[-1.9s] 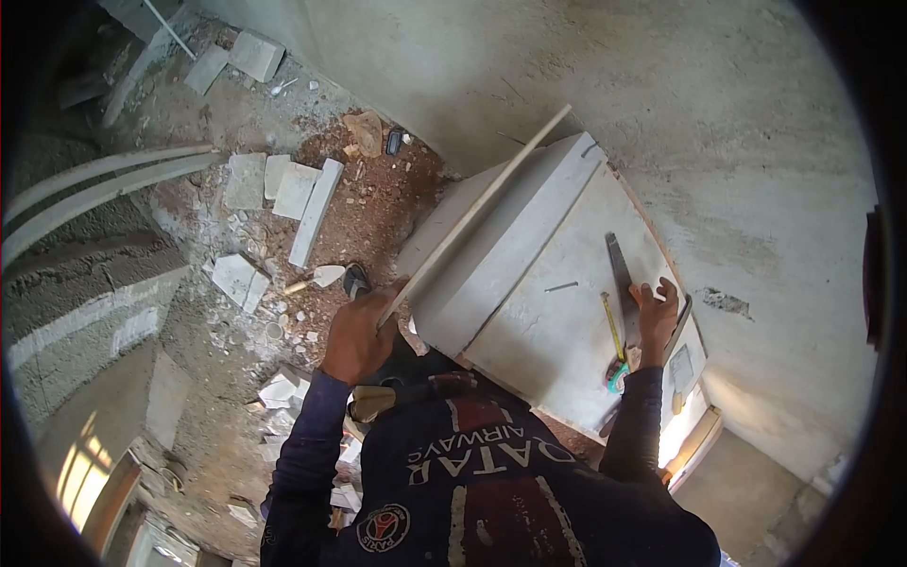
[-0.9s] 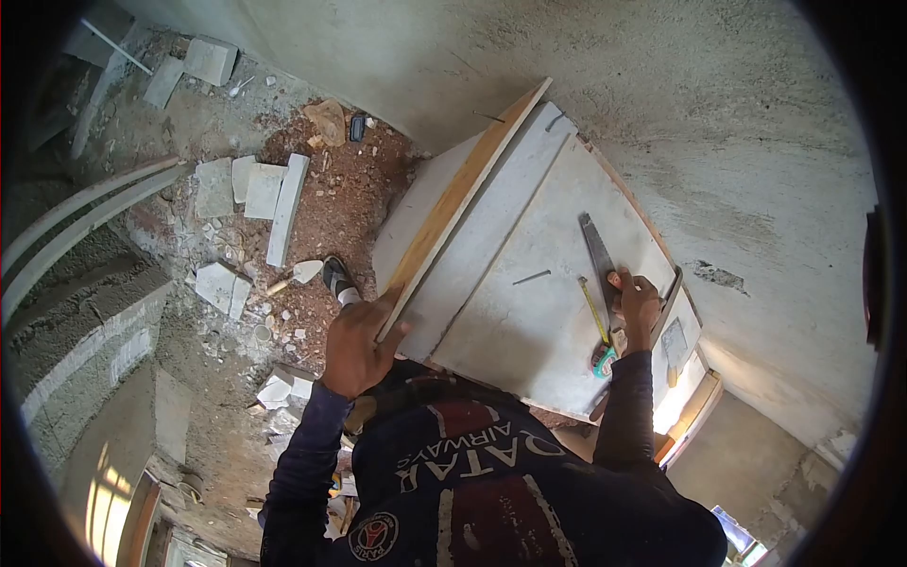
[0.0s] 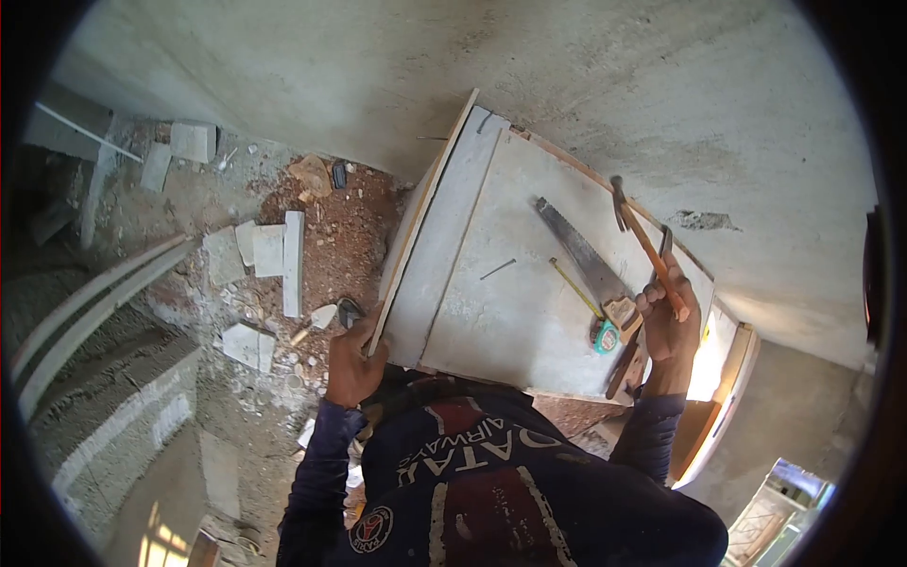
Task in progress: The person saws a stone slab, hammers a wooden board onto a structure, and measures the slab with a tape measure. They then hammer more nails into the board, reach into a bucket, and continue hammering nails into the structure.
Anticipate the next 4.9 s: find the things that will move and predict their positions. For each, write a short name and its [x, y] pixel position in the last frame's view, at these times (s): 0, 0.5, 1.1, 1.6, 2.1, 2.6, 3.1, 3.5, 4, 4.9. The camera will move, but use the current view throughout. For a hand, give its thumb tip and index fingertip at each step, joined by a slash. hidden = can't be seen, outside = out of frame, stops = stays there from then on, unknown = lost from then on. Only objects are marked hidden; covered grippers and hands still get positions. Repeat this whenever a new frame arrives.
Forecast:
long wooden board: [419, 215] [425, 216] [411, 231] [391, 266] [392, 266] [393, 267] [394, 265] stops
claw hammer with orange handle: [648, 248] [639, 252] [496, 127] [428, 130] [402, 128] [379, 119] [394, 131] [388, 125] [451, 130] [413, 123]
right hand: [676, 272]/[665, 257] [671, 291]/[645, 259] [548, 183]/[538, 138] [446, 118]/[416, 113] [432, 128]/[403, 116] [421, 131]/[406, 114] [434, 136]/[412, 124] [422, 130]/[404, 117] [483, 129]/[450, 114] [466, 138]/[433, 119]

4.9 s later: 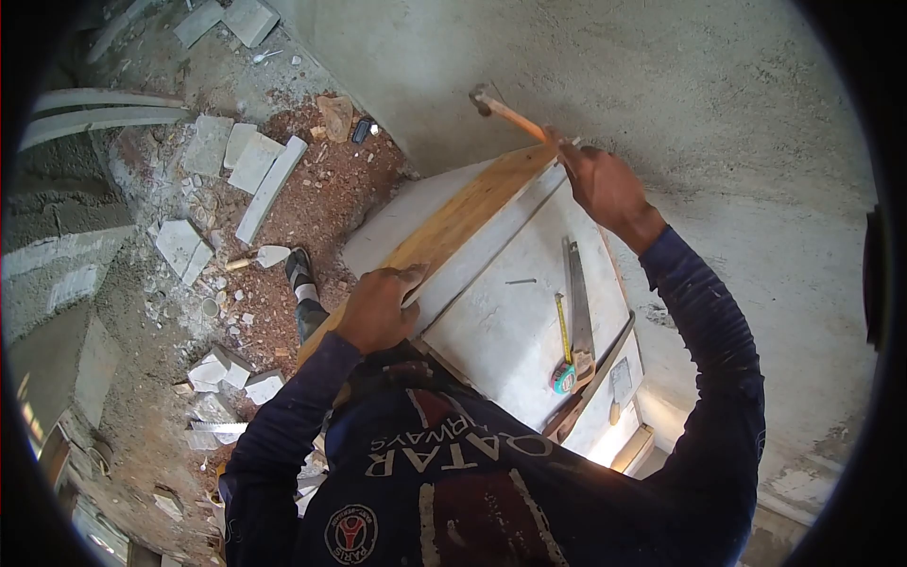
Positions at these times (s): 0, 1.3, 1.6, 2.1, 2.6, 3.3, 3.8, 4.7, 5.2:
long wooden board: [453, 227] [442, 242] [440, 211] [453, 219] [449, 212] [414, 244] [404, 253] [404, 243] [407, 242]
claw hammer with orange handle: [530, 128] [568, 276] [581, 299] [564, 340] stops
teal tape measure: [564, 377] [564, 377] [564, 377] [564, 377] [570, 401] [571, 368] [455, 346] [445, 351] [441, 354]
left hand: [410, 307]/[421, 269] [396, 324]/[385, 279] [362, 322]/[371, 278] [383, 306]/[379, 284] [370, 289]/[368, 267] [372, 294]/[370, 263] [377, 289]/[353, 258] [379, 274]/[359, 245] [380, 275]/[357, 247]
right hand: [575, 166]/[557, 136] [562, 307]/[572, 298] [589, 326]/[599, 316] [559, 387]/[579, 375] [556, 403]/[581, 395] [563, 372]/[579, 362] [463, 356]/[445, 333] [447, 358]/[439, 338] [441, 363]/[431, 342]

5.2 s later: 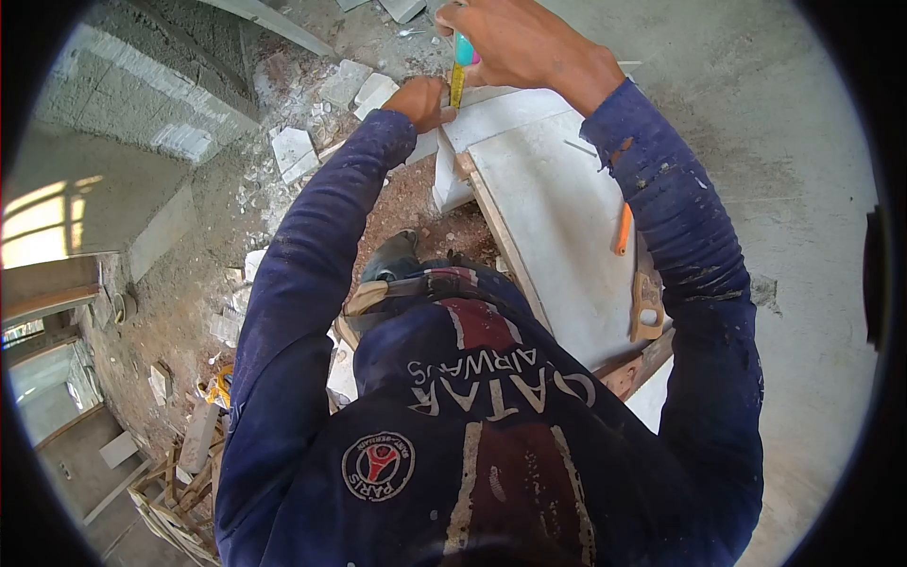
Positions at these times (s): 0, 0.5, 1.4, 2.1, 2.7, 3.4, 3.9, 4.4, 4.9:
long wooden board: [482, 95] [479, 93] [575, 70] [540, 80] [509, 86] [491, 93] [487, 102] [513, 111] [505, 91]
teal tape measure: [465, 50] [464, 49] [451, 59] [454, 62] [708, 224] [682, 259] stops
left hand: [452, 114]/[441, 91] [453, 115]/[436, 92] [451, 116]/[448, 89] [455, 114]/[455, 93] [442, 120]/[443, 104] [431, 93]/[424, 114] [440, 118]/[450, 123] [429, 150]/[437, 135] [439, 131]/[449, 129]
right hand: [462, 54]/[457, 27] [468, 58]/[458, 23] [476, 73]/[452, 31] [463, 74]/[451, 33] [691, 212]/[713, 221] [620, 181]/[623, 165] [585, 152]/[588, 153] [408, 77]/[414, 65] [430, 69]/[434, 65]

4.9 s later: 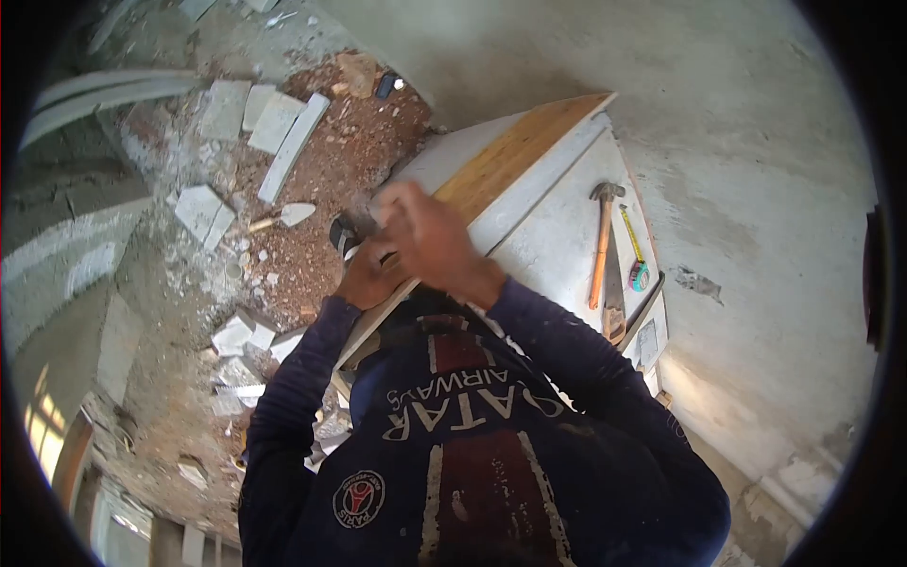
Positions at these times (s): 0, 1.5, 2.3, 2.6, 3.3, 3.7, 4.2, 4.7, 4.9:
long wooden board: [475, 184] [464, 204] [457, 210] [453, 219] [450, 220] [448, 223] [448, 223] [455, 205] [456, 205]
claw hammer with orange handle: [602, 245] [601, 242] [582, 155] [456, 198] [505, 249] [435, 174] [437, 157] [565, 194] [583, 261]
left hand: [419, 271]/[421, 249] [434, 225]/[437, 225] [436, 225]/[439, 222] [435, 223]/[440, 221] [436, 224]/[439, 222] [436, 224]/[441, 221] [435, 225]/[441, 221] [426, 226]/[423, 217] [416, 237]/[416, 244]
right hand: [393, 213]/[394, 201] [593, 223]/[615, 211] [582, 176]/[589, 145] [483, 220]/[468, 173] [509, 272]/[517, 234] [469, 180]/[438, 143] [474, 180]/[431, 149] [570, 217]/[572, 181] [581, 281]/[592, 255]

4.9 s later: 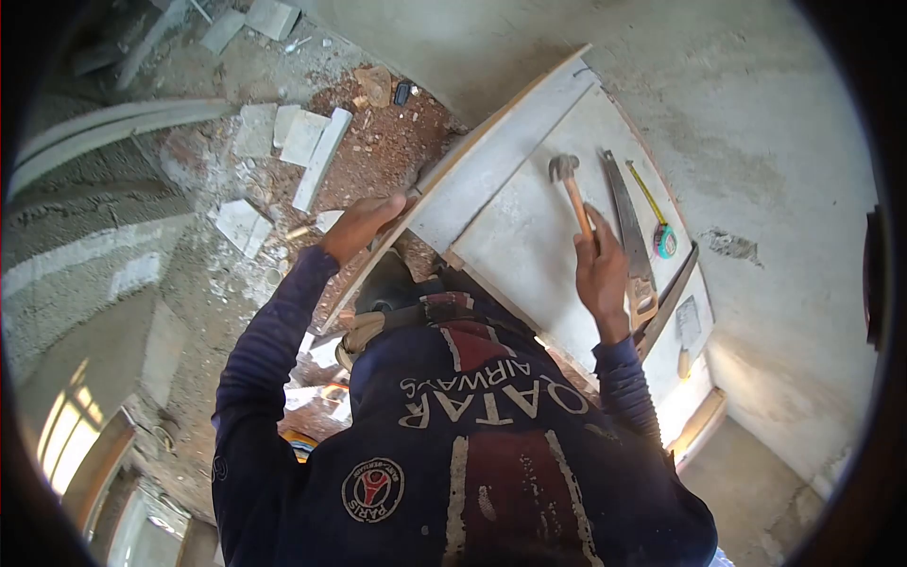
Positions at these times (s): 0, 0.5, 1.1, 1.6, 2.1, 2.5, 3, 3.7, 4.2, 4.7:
long wooden board: [442, 170] [450, 135] [428, 162] [422, 198] [509, 99] [419, 191] [431, 167] [412, 186] [515, 107] [504, 103]
claw hammer with orange handle: [580, 210] [581, 272] stops
teal tape measure: [665, 241] [665, 237] [632, 194] [446, 230] [438, 212] [428, 189] [570, 154] [482, 162] [435, 199] [431, 192]
left hand: [402, 200]/[411, 214] [401, 213]/[383, 200] [406, 222]/[388, 192] [434, 230]/[403, 207] [413, 216]/[388, 209] [419, 207]/[393, 215] [410, 223]/[394, 208] [406, 216]/[391, 207] [435, 217]/[403, 195] [429, 210]/[396, 193]
right hand: [582, 234]/[590, 204] [649, 238]/[676, 223] [617, 192]/[615, 181] [462, 230]/[446, 230] [453, 228]/[434, 233] [448, 202]/[423, 209] [564, 152]/[561, 128] [487, 188]/[468, 184] [453, 229]/[434, 234] [451, 226]/[436, 224]

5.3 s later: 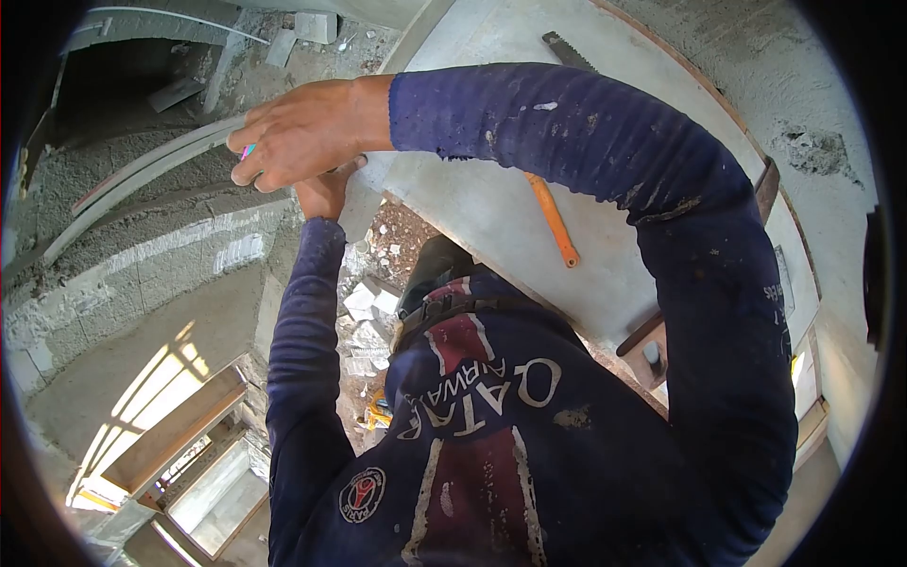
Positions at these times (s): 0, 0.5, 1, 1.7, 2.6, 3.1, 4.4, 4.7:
long wooden board: [411, 40] [412, 41] [421, 30] [383, 101] [375, 116] [363, 132] stops
claw hammer with orange handle: [548, 206] [548, 206] [548, 206] [548, 206] [426, 141] [334, 93] [332, 58] [303, 66]
teal tape measure: [248, 150] [251, 147] [260, 131] [666, 84] [645, 97] stops
left hand: [365, 161]/[332, 146] [365, 162]/[328, 143] [360, 157]/[335, 149] [359, 173]/[354, 167] [359, 184]/[367, 148] [354, 191]/[368, 151] stops
right hand: [290, 172]/[281, 170] [293, 166]/[279, 166] [296, 153]/[284, 155] [645, 93]/[671, 69] [400, 148]/[415, 143] [328, 93]/[332, 81] [333, 60]/[331, 43] [303, 66]/[307, 50]

